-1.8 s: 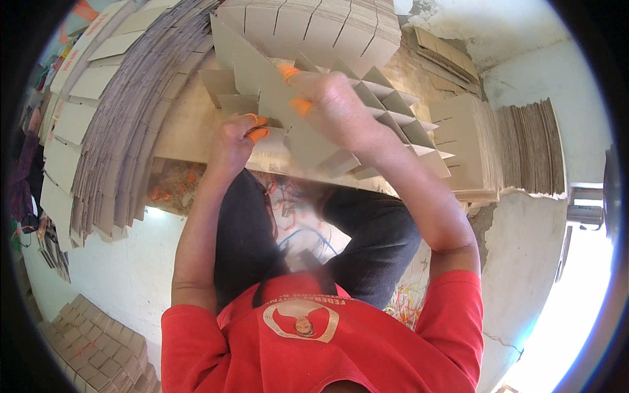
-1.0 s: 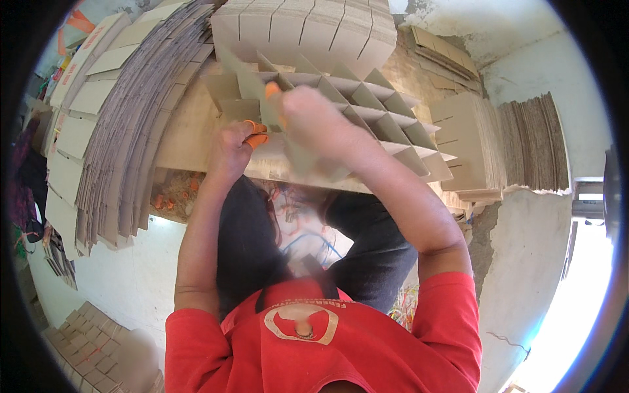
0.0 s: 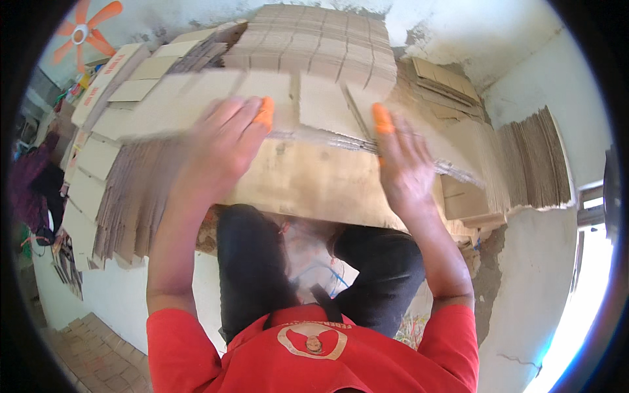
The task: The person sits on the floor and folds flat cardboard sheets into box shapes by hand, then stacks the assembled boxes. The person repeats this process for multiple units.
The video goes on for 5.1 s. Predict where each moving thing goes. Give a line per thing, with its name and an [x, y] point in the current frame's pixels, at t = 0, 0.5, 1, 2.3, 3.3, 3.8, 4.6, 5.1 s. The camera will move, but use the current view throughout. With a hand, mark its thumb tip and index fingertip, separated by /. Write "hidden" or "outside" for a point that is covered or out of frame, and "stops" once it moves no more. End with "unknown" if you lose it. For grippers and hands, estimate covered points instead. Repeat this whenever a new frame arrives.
assembled cardboard divider grid: [300, 110] [184, 137] hidden hidden hidden hidden hidden hidden
thick bundle of slotted cardboard sheets: [541, 159] [541, 159] [541, 159] [541, 159] [540, 171] [538, 179] [527, 179] [447, 169]
left hand: [254, 134]/[255, 126] [103, 166]/[98, 152] [198, 131]/[184, 106] [463, 192]/[461, 175] [529, 181]/[519, 177] [537, 169]/[528, 163] [514, 180]/[509, 172] [431, 187]/[415, 177]
right hand: [388, 145]/[381, 115] [440, 218]/[445, 207] [509, 244]/[530, 240] [552, 207]/[538, 213] [568, 207]/[555, 208] [561, 207]/[550, 200] [539, 219]/[534, 216] [442, 226]/[434, 215]

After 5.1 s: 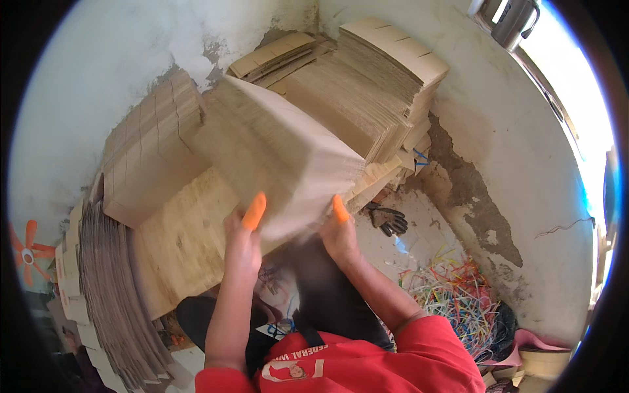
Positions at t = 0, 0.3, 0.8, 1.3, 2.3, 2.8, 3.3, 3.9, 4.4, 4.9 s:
thick bundle of slotted cardboard sheets: [277, 157] [301, 143] stops
short slotted cardboard sheet: hidden hidden [279, 166] [279, 166] [279, 166] [279, 166] [286, 153] [190, 126] [179, 141] [178, 147]
long slotted cardboard strip: hidden hidden hidden hidden [160, 184] [160, 184] [160, 184] [163, 179] [169, 186] [171, 202]
left hand: [253, 201]/[256, 192] [275, 164]/[279, 163] [286, 202]/[284, 192] [304, 195]/[307, 180] [220, 280]/[221, 272] [217, 280]/[220, 272] [205, 277]/[209, 269] [179, 153]/[166, 139] [178, 157]/[173, 157] [191, 174]/[192, 171]
right hand: [337, 199]/[325, 194] [348, 215]/[342, 218] [275, 209]/[274, 194] [300, 174]/[304, 174] [314, 173]/[318, 134] [327, 161]/[326, 131] [329, 138]/[337, 126] [234, 144]/[233, 110] [220, 146]/[213, 114] [216, 154]/[202, 130]

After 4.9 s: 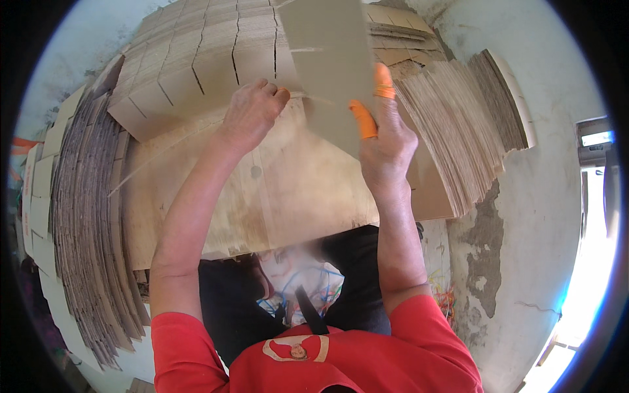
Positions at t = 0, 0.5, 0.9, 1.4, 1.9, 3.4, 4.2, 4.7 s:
short slotted cardboard sheet: [331, 69] [313, 77] [310, 67] [314, 67] [331, 59] [312, 71] [337, 158] [347, 172]
long slotted cardboard strip: [216, 126] [258, 167] [271, 174] [270, 183] [275, 174] [284, 219] [279, 236] [275, 236]
long slotted cardboard strip: [201, 96] [201, 96] [201, 97] [204, 110] [272, 131] [266, 174] [277, 197] [242, 208]
long slotted cardboard strip: hidden hidden hidden hidden [210, 90] [198, 100] [232, 129] [221, 148]
left hand: [270, 103]/[276, 101] [316, 168]/[302, 153] [249, 64]/[244, 44] [254, 80]/[264, 72] [313, 114]/[300, 94] [256, 67]/[255, 57] [294, 114]/[287, 101] [193, 181]/[177, 159]
right hand: [357, 106]/[374, 70] [346, 155]/[347, 104] [347, 158]/[352, 109] [348, 159]/[355, 110] [350, 158]/[356, 113] [355, 188]/[351, 142] [355, 206]/[348, 158] [437, 175]/[450, 159]

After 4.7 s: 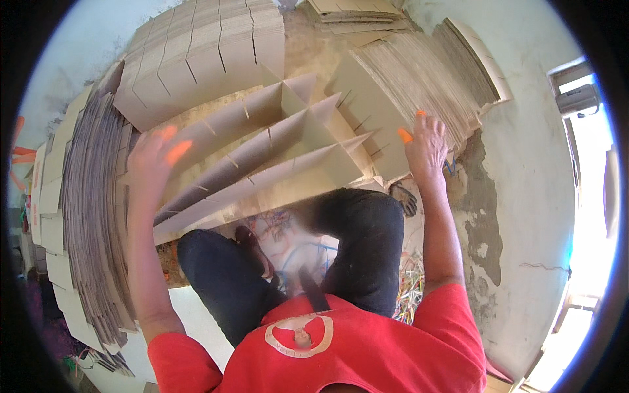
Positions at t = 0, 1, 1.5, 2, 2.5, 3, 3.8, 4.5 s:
long slotted cardboard strip: [260, 192] [246, 192] [245, 188] [247, 190] [247, 191] [244, 190] [247, 193] [239, 195]
long slotted cardboard strip: [246, 160] [246, 160] [246, 160] [246, 160] [246, 160] [217, 168] [215, 163] [199, 175]
long slotted cardboard strip: [226, 123] [226, 123] [226, 123] [226, 123] [226, 123] [207, 136] [203, 131] [197, 136]
short slotted cardboard sheet: [369, 113] [409, 69] [345, 108] [294, 121] [288, 120] [273, 130] [277, 146] hidden
short slotted cardboard sheet: hidden hidden hidden hidden hidden hidden [362, 94] [258, 133]
left hand: [188, 147]/[174, 131] [238, 184]/[219, 185] [242, 184]/[228, 177] [264, 175]/[260, 162] [264, 173]/[259, 166] [266, 174]/[260, 169] [263, 177]/[254, 163] [240, 184]/[237, 177]
right hand: [409, 129]/[418, 112] [452, 89]/[461, 105] [418, 92]/[414, 88] [357, 110]/[357, 80] [353, 112]/[352, 83] [333, 136]/[328, 121] [395, 99]/[401, 71] [269, 118]/[258, 85]

